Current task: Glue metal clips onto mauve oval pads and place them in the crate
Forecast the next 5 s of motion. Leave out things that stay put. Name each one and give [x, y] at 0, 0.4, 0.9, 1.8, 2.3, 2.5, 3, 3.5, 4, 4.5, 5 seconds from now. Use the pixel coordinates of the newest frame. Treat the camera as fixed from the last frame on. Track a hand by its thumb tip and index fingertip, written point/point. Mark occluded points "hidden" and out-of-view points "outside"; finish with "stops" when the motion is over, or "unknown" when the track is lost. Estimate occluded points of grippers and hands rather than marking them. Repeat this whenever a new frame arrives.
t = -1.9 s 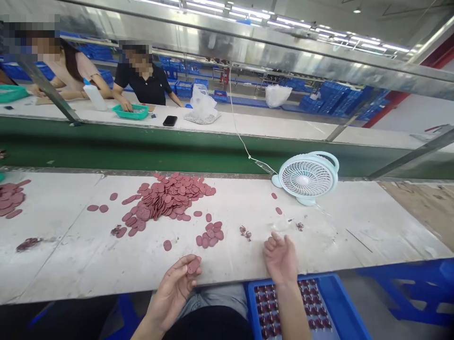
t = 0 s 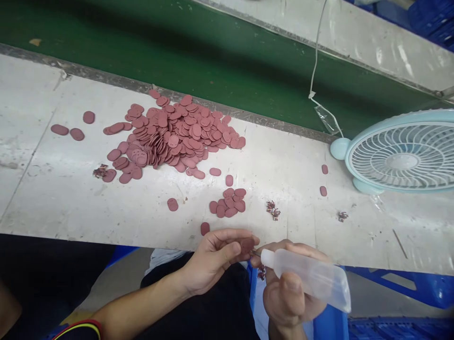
translucent glue bottle: [308, 277] [313, 282] [316, 228] [310, 218] stops
mauve oval pad: [246, 246] [248, 247] [246, 244] [221, 231] [227, 237] [231, 239] [241, 247] [251, 255] [251, 254] [251, 256] [245, 255]
small metal clip: [275, 213] [275, 213] [275, 213] [276, 229] [273, 225] [272, 236] [265, 259] [257, 255] [256, 252] [256, 253] [251, 251]
left hand: [241, 245]/[250, 235] [242, 245]/[250, 235] [240, 242]/[249, 232] [214, 229]/[222, 221] [221, 233]/[229, 224] [225, 236]/[232, 227] [235, 246]/[241, 234] [243, 260]/[246, 246] [241, 256]/[243, 260] [243, 256]/[245, 263] [239, 254]/[242, 262]
right hand: [289, 270]/[295, 249] [293, 273]/[296, 252] [329, 226]/[317, 214] [280, 234]/[275, 225] [273, 228]/[274, 224] [271, 243]/[268, 232] [268, 262]/[266, 251] [255, 264]/[252, 253] [253, 265]/[252, 253] [254, 267]/[255, 257] [249, 264]/[248, 254]

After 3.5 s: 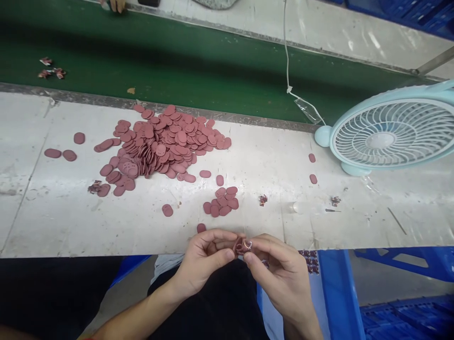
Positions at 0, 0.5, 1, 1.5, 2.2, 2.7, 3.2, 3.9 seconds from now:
mauve oval pad: [238, 246] [238, 244] [237, 246] [232, 246] [310, 281] [271, 288] [269, 285] [282, 285]
small metal clip: [246, 246] [245, 243] [244, 244] [237, 243] [312, 282] [273, 289] [271, 286] [282, 284]
left hand: [234, 252]/[236, 238] [232, 249]/[234, 252] [234, 249]/[237, 255] [231, 248]/[233, 254] [208, 241]/[210, 232] [211, 236]/[211, 227] [210, 229]/[208, 220] [207, 225]/[205, 216]
right hand: [246, 255]/[241, 244] [244, 256]/[241, 244] [246, 258]/[243, 247] [240, 255]/[237, 245] [311, 281]/[311, 277] [270, 287]/[269, 284] [268, 285]/[268, 281] [307, 285]/[305, 279]

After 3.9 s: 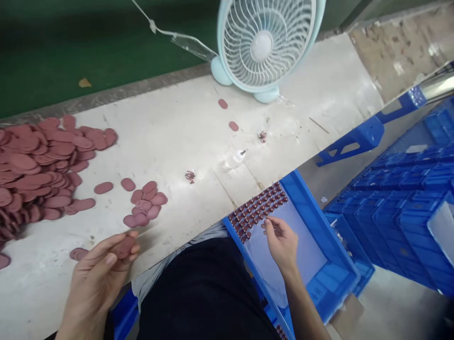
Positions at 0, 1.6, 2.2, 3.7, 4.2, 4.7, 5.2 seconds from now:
translucent glue bottle: [233, 160] hidden hidden hidden [155, 270] [147, 277] [204, 210]
mauve oval pad: [124, 247] hidden [94, 255] [126, 260] [130, 260] [133, 259] [124, 262]
bunch of metal clips: hidden [29, 79] [152, 180] [81, 210] stops
right hand: [265, 223]/[264, 218] [24, 80]/[30, 67] [166, 170]/[178, 166] unknown

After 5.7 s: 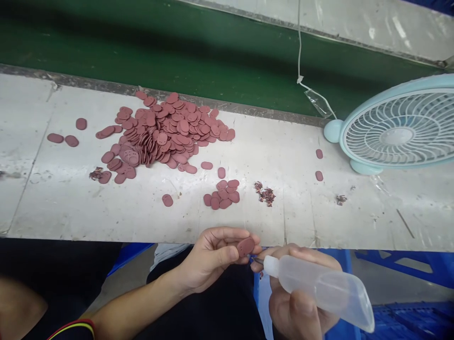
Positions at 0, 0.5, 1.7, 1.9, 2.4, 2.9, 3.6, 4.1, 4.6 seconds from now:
translucent glue bottle: [321, 289] [328, 221] [312, 209] stops
mauve oval pad: [245, 246] [238, 247] [224, 229] [233, 233] [234, 239] [236, 235] [237, 235] [233, 234] [280, 250]
small metal clip: hidden hidden [280, 223] [253, 240] [243, 239] [243, 235] [243, 234] [238, 232] [285, 255]
left hand: [240, 252]/[248, 234] [236, 248]/[243, 233] [223, 230]/[230, 219] [233, 237]/[238, 224] [236, 246]/[236, 237] [237, 239]/[237, 246] [235, 240]/[236, 246] [229, 239]/[232, 235] [170, 205]/[172, 197]
right hand: [303, 290]/[302, 254] [340, 218]/[324, 206] [283, 218]/[273, 218] [261, 239]/[253, 234] [247, 250]/[244, 237] [247, 245]/[244, 233] [247, 245]/[243, 234] [247, 237]/[244, 228] [290, 256]/[289, 250]

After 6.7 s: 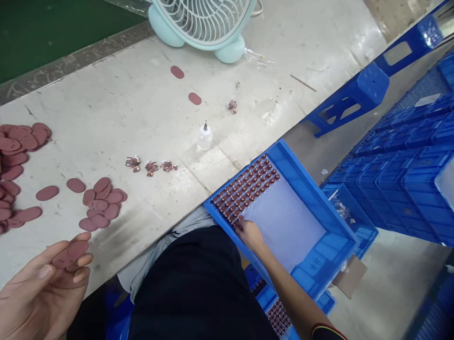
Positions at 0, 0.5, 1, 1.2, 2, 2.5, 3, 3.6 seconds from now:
mauve oval pad: hidden hidden hidden [78, 256] outside outside outside outside
bunch of metal clips: hidden hidden hidden hidden outside outside [115, 164] [143, 161]
right hand: [233, 228]/[235, 224] [242, 231]/[244, 228] [241, 228]/[242, 230] [238, 213]/[235, 216] outside outside [116, 157]/[116, 157] [196, 123]/[173, 130]

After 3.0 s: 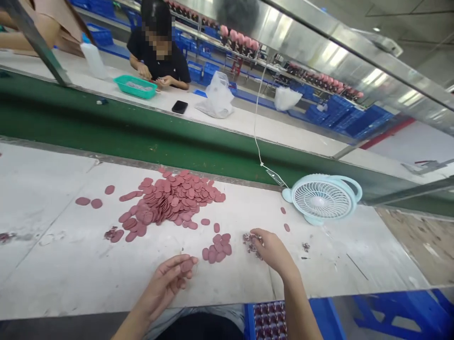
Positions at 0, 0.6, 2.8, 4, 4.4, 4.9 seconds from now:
translucent glue bottle: hidden [289, 257] [288, 293] [283, 255] stops
mauve oval pad: [187, 265] [197, 270] [240, 285] [226, 275] [235, 279] [240, 283]
small metal clip: hidden [260, 253] [260, 253] [266, 267] [256, 286] [247, 290]
left hand: [183, 265]/[187, 257] [194, 268]/[198, 260] [237, 285]/[242, 274] [223, 274]/[228, 266] [232, 279]/[236, 269] [239, 290]/[242, 274]
right hand: [257, 237]/[250, 233] [301, 253]/[290, 247] [291, 284]/[278, 272] [266, 268]/[265, 261] [257, 287]/[256, 275] [250, 292]/[249, 282]

